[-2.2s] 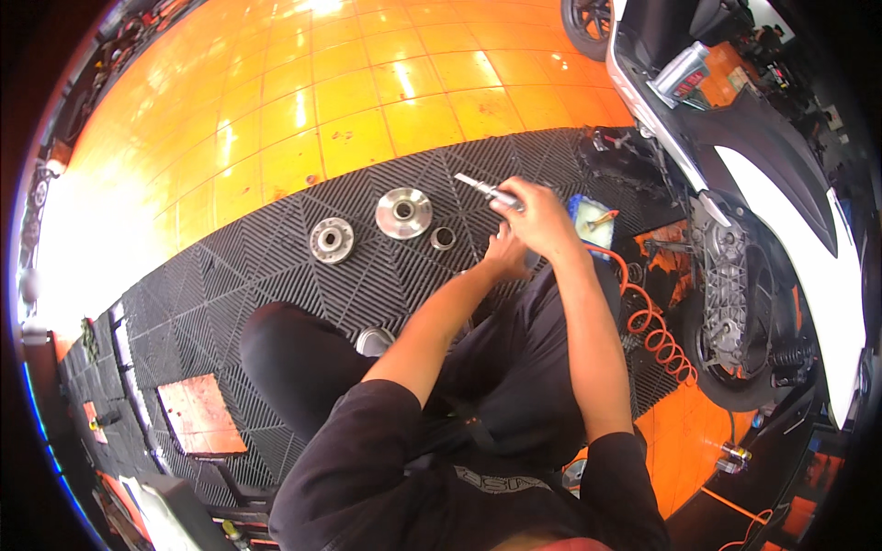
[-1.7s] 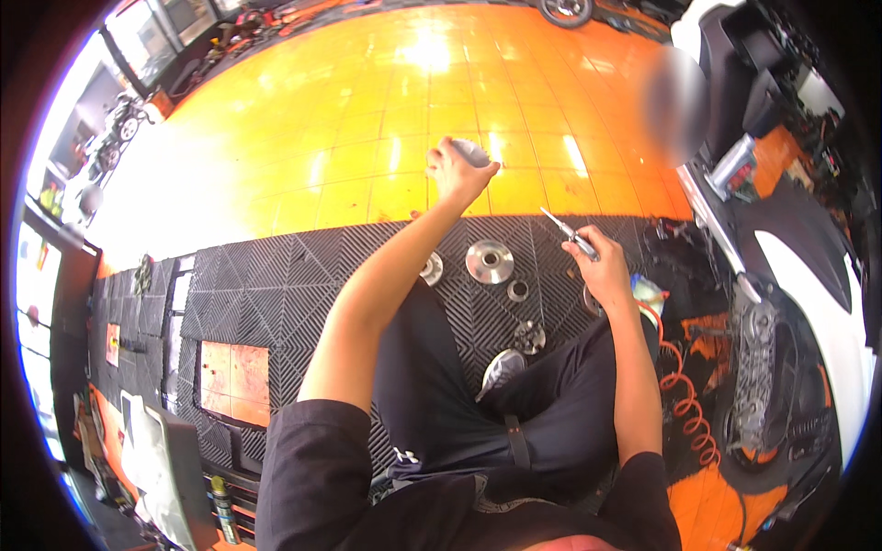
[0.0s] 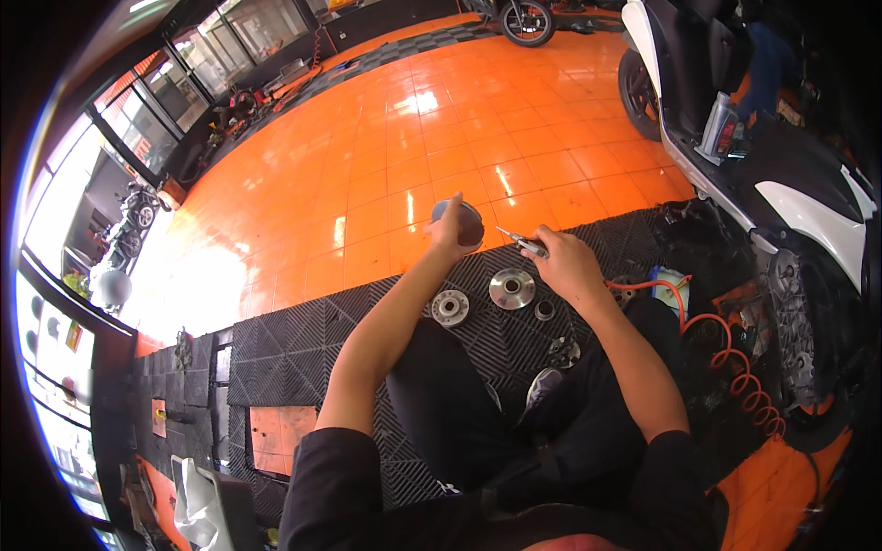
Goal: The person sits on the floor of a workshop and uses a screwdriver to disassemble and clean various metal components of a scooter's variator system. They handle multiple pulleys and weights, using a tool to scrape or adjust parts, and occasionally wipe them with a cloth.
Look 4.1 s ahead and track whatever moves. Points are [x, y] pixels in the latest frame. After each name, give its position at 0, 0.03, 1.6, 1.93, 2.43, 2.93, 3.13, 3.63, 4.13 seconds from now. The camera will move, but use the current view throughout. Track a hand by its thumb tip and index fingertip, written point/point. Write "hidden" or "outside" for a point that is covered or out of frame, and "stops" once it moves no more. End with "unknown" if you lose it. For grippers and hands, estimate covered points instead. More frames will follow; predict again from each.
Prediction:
silver air blow gun with coiled orange hose: [528, 244] [528, 246] [526, 250] [522, 251] [522, 256] [525, 254] [521, 259] stops
variator pulley with ribbed back: [459, 225] [459, 224] [466, 211] [472, 212] [471, 223] [462, 227] [469, 231] [469, 235] [470, 239]
left hand: [460, 194]/[444, 218] [455, 195]/[444, 220] [434, 191]/[461, 201] [439, 192]/[468, 203] [444, 196]/[467, 215] [448, 197]/[462, 215] [454, 201]/[469, 219] [457, 205]/[478, 221] [451, 209]/[466, 224]
right hand: [527, 252]/[538, 244] [526, 253]/[536, 244] [527, 257]/[537, 248] [525, 259]/[533, 251] [520, 265]/[531, 258] stops

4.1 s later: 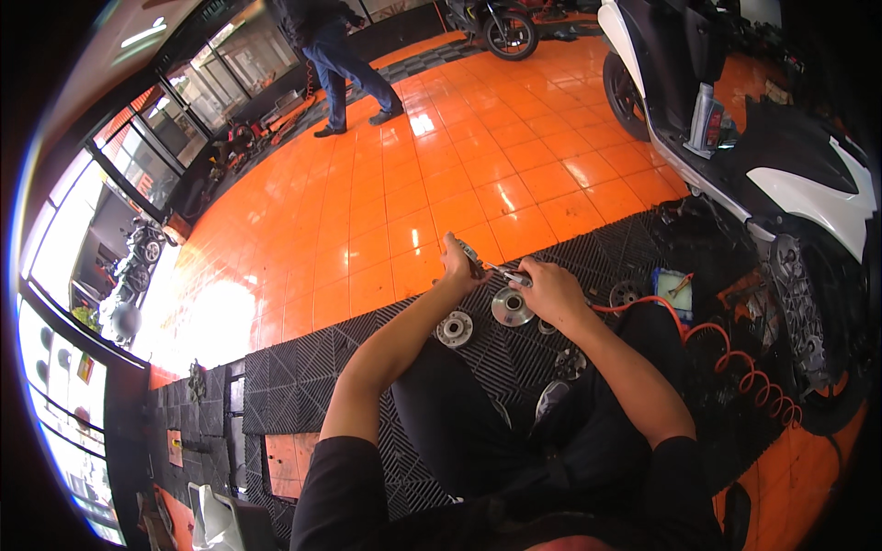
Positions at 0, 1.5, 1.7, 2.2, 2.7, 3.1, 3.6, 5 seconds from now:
silver air blow gun with coiled orange hose: [517, 277] [528, 259] [530, 256] [520, 264] [529, 258] [547, 241] stops
variator pulley with ribbed back: [470, 259] [457, 241] [458, 239] [470, 241] [478, 249] [489, 253] [489, 253] [483, 248]
left hand: [449, 232]/[465, 244] [430, 229]/[461, 224] [429, 227]/[462, 220] [446, 215]/[478, 225] [470, 221]/[489, 236] [485, 229]/[506, 237] [483, 227]/[506, 232] [468, 221]/[495, 223]
right hand: [513, 284]/[525, 275] [523, 270]/[535, 265] [523, 267]/[536, 265] [516, 275]/[528, 269] [526, 268]/[536, 264] [537, 255]/[548, 255] stops

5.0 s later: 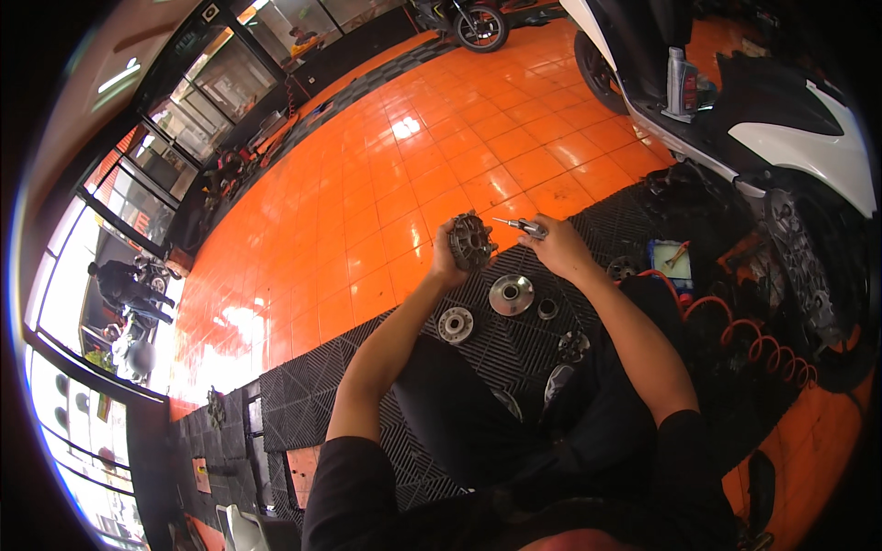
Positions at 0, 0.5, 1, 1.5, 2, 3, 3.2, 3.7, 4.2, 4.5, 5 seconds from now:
silver air blow gun with coiled orange hose: [528, 226] [524, 231] [518, 243] [514, 243] [508, 251] [509, 246] [518, 247] [514, 246] [524, 224] stops
right hand: [520, 242]/[529, 237] [516, 248]/[525, 243] [511, 252]/[522, 247] [510, 258]/[520, 249] [507, 265]/[517, 254] [507, 261]/[515, 248] [512, 259]/[521, 249] [509, 258]/[522, 251] [516, 240]/[527, 238] [516, 235]/[528, 235] [521, 236]/[530, 230]

